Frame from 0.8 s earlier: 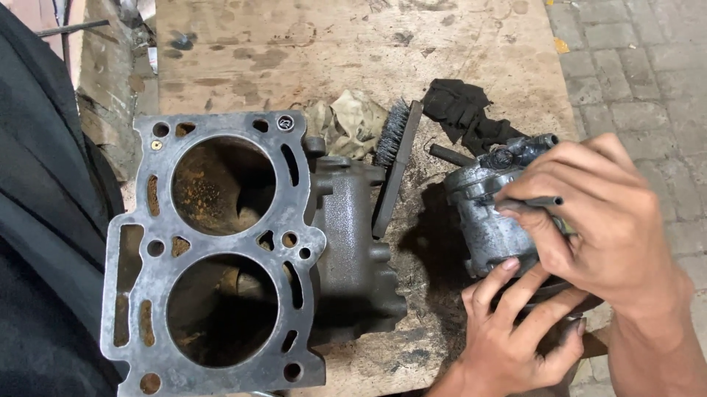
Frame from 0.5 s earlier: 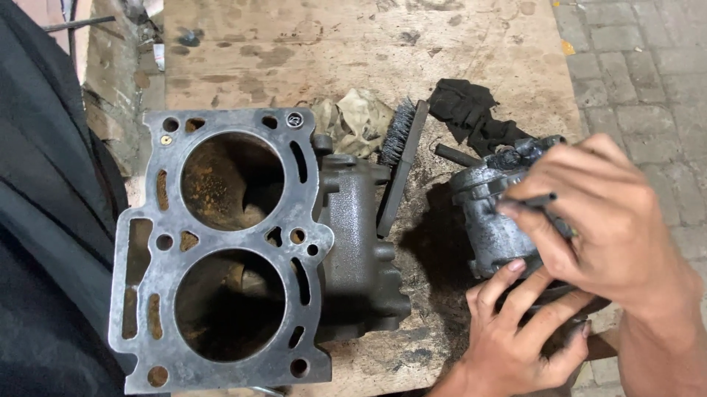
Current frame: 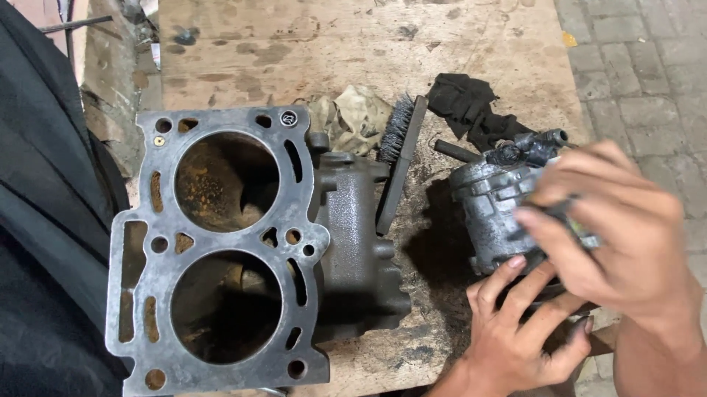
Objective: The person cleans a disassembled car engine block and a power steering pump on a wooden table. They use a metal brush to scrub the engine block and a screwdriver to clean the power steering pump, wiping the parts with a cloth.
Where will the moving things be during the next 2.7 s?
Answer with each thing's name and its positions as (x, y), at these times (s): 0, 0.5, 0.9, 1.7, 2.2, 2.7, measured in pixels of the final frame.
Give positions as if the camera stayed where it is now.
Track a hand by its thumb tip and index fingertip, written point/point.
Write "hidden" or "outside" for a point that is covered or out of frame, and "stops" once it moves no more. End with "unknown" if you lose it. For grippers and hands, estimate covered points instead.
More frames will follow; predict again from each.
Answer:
small metal-handled cleaning brush: (547, 211) (637, 183) (632, 180) (606, 183) (595, 185) (599, 187)
silver power steering pump with pulley: (513, 223) (521, 214) (533, 217) stops
left hand: (579, 320)/(581, 291) (585, 317)/(576, 279) (590, 318)/(493, 245) (587, 312)/(487, 236) stops
right hand: (520, 213)/(533, 225) (640, 217)/(627, 178) (645, 210)/(624, 170) (616, 196)/(603, 173) (600, 198)/(586, 173) (603, 198)/(593, 175)

